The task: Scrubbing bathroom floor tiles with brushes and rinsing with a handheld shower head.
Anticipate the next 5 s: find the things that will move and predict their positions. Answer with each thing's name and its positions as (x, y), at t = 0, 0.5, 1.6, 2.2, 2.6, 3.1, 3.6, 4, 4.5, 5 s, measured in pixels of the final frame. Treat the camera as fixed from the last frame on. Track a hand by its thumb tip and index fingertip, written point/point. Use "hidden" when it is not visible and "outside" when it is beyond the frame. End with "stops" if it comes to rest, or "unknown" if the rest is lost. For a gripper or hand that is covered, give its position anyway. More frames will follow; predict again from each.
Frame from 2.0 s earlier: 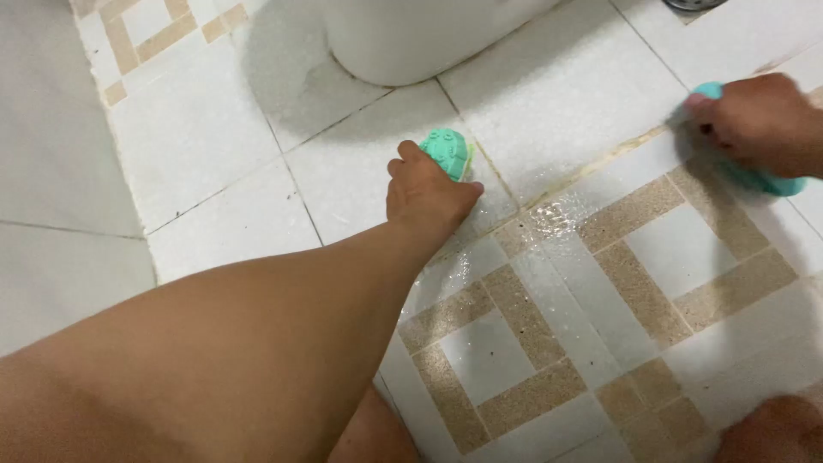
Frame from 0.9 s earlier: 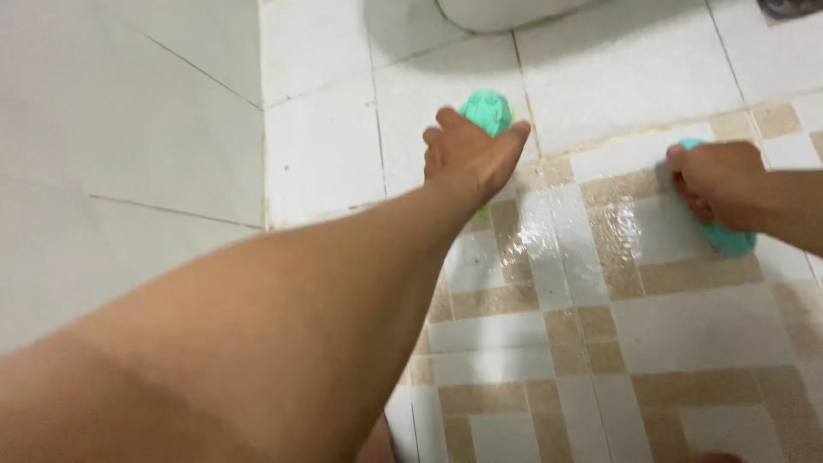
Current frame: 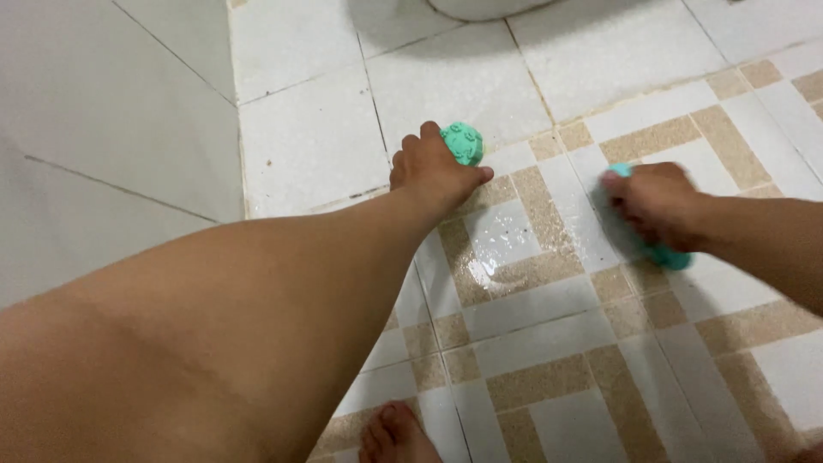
mint green patterned scrub brush: (460, 145) (474, 180) (471, 215) (469, 213) (463, 220) (491, 203) (571, 186) (421, 184) (351, 247) (338, 244)
teal scrub brush with handle: (644, 224) (738, 202) (689, 185) (723, 175) (541, 170) (582, 238) (665, 275) (722, 226) (562, 192) (429, 245)
left hand: (492, 179)/(438, 145) (487, 214)/(451, 167) (455, 241)/(450, 194) (452, 242)/(453, 207) (448, 241)/(437, 222) (476, 228)/(469, 208) (559, 211)/(548, 179) (436, 210)/(406, 185) (373, 273)/(341, 255) (357, 267)/(323, 252)
right hand: (606, 181)/(617, 206) (688, 155)/(702, 178) (626, 174)/(648, 194) (671, 144)/(686, 164) (496, 153)/(523, 168) (551, 207)/(577, 233) (630, 237)/(636, 269) (688, 175)/(694, 198) (521, 154)/(538, 176) (376, 238)/(403, 246)

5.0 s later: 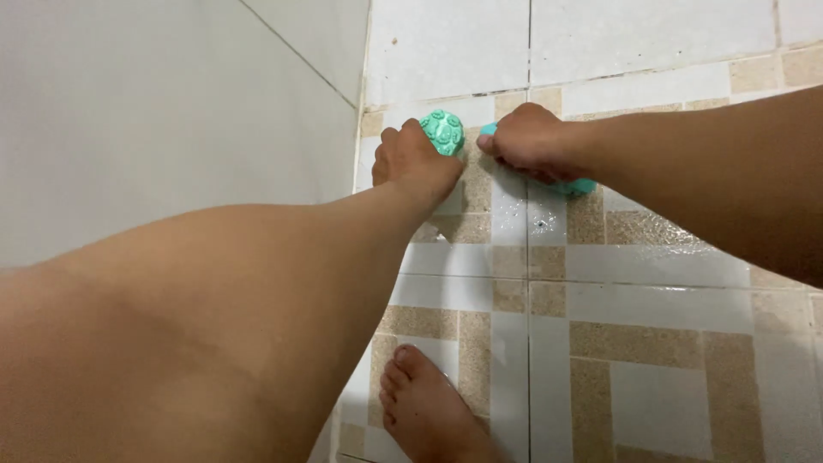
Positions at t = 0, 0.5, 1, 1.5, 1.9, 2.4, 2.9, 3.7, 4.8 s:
mint green patterned scrub brush: (441, 135) (476, 121) (543, 114) (646, 103) (616, 115) (414, 180) (367, 173) (360, 171) (530, 99)
teal scrub brush with handle: (536, 163) outside outside outside outside (709, 155) (688, 150) (691, 145) (737, 129)
left hand: (454, 163)/(423, 140) (488, 150)/(455, 124) (553, 149)/(521, 110) (648, 143)/(613, 100) (626, 150)/(584, 114) (439, 189)/(377, 177) (397, 177)/(348, 152) (392, 208)/(333, 162) (547, 117)/(530, 62)
right hand: (480, 141)/(507, 157) (792, 66)/(801, 88) outside outside (788, 135)/(798, 167) (663, 96)/(684, 124) (644, 102)/(662, 127) (642, 95)/(663, 119) (688, 76)/(698, 105)

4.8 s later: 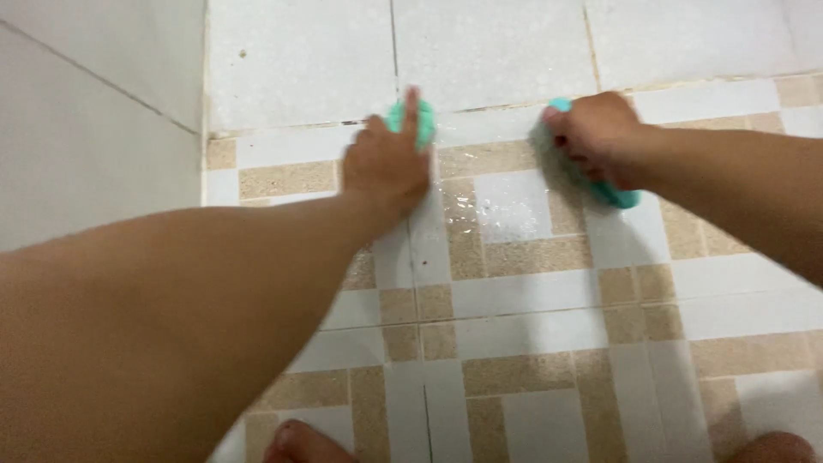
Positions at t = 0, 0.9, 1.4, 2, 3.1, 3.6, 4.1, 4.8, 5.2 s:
mint green patterned scrub brush: (411, 127) (226, 42) (237, 45) (280, 78) (526, 8) (524, 20) (231, 179) (211, 188) (443, 143)
teal scrub brush with handle: (589, 163) (621, 138) (621, 135) (626, 134) (616, 128) (610, 130) (609, 121) stops
left hand: (430, 146)/(408, 88) (253, 57)/(187, 19) (274, 78)/(211, 29) (288, 88)/(237, 45) (519, 21)/outside (532, 47)/outside (264, 186)/(197, 153) (248, 197)/(189, 167) (444, 160)/(414, 103)
right hand: (548, 113)/(558, 140) (585, 81)/(597, 108) (581, 85)/(597, 107) (588, 80)/(602, 103) (582, 80)/(595, 103) (580, 82)/(591, 106) (575, 71)/(586, 95) (579, 64)/(594, 89) (573, 63)/(586, 87)

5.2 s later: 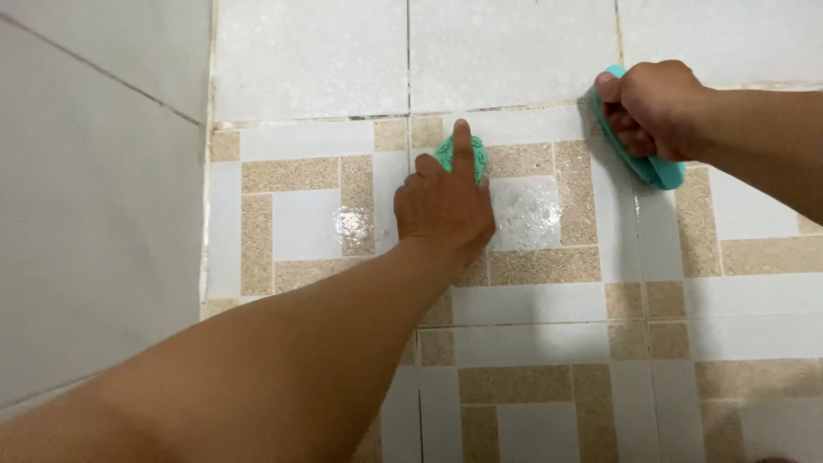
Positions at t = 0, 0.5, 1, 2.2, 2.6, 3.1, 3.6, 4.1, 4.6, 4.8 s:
mint green patterned scrub brush: (460, 159) (234, 315) outside (241, 341) (220, 372) (357, 354) (276, 435) (283, 341) (437, 259) (252, 325)
teal scrub brush with handle: (633, 136) (605, 148) (537, 194) (534, 186) (528, 186) (533, 178) (430, 322) (494, 279) (508, 139) (409, 269)
left hand: (461, 177)/(432, 117) (267, 316)/(197, 290) outside (366, 301)/(312, 279) (378, 314)/(336, 279) (386, 368)/(341, 332) (310, 429)/(241, 433) (321, 346)/(264, 322) (460, 285)/(432, 235) (286, 323)/(228, 301)
right hand: (601, 77)/(614, 105) (563, 95)/(579, 125) (467, 163)/(487, 183) (472, 155)/(500, 174) (467, 157)/(498, 174) (465, 158)/(490, 174) (372, 346)/(402, 350) (436, 276)/(473, 285) (443, 121)/(469, 140) (357, 298)/(390, 286)

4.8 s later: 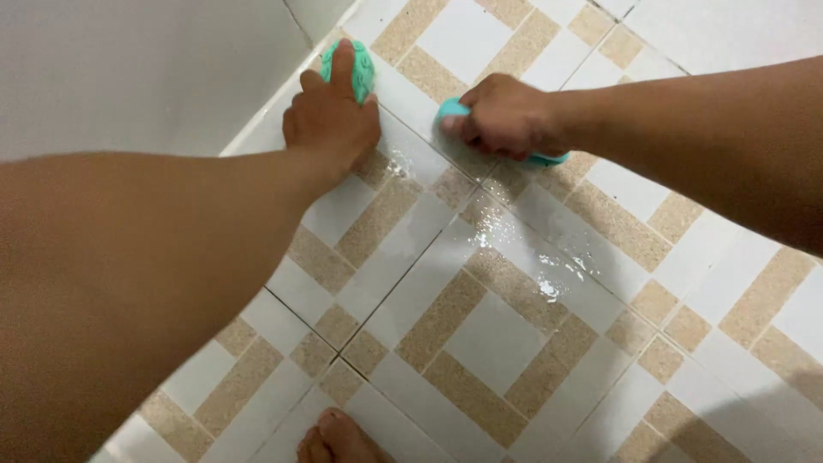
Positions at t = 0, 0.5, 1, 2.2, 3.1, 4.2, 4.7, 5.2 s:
mint green patterned scrub brush: (350, 71) (314, 72) (318, 77) (326, 87) stops
teal scrub brush with handle: (502, 136) (414, 57) (366, 13) (448, 96) (562, 65) (516, 33) outside (597, 101)
left hand: (374, 93)/(350, 33) (344, 127)/(292, 38) (350, 127)/(297, 44) (355, 133)/(303, 52) (350, 129)/(303, 53) (350, 133)/(302, 53) (348, 135)/(302, 54) (350, 131)/(305, 47)
right hand: (445, 122)/(473, 139) (332, 410)/(328, 410) (335, 405)/(321, 406) (395, 91)/(414, 104) (518, 29)/(530, 57) (466, 8)/(483, 33) outside/(497, 6) (549, 66)/(552, 93)

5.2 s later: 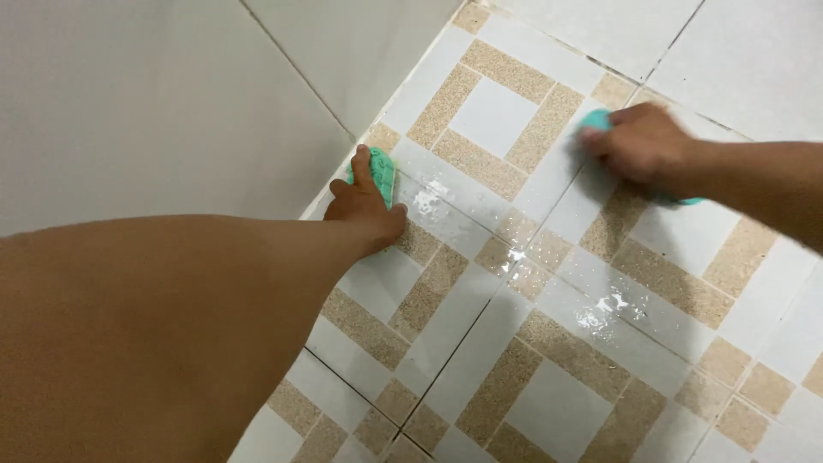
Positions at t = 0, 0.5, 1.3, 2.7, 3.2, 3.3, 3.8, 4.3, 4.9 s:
mint green patterned scrub brush: (377, 176) (373, 179) outside outside outside outside outside outside outside
teal scrub brush with handle: (637, 161) (612, 234) outside outside outside outside outside outside outside
left hand: (401, 212)/(355, 144) (399, 209)/(350, 144) outside/(815, 108) outside outside outside outside (818, 103)/outside (816, 106)/outside
right hand: (584, 134)/(588, 155) (563, 202)/(575, 220) outside outside outside outside outside outside outside

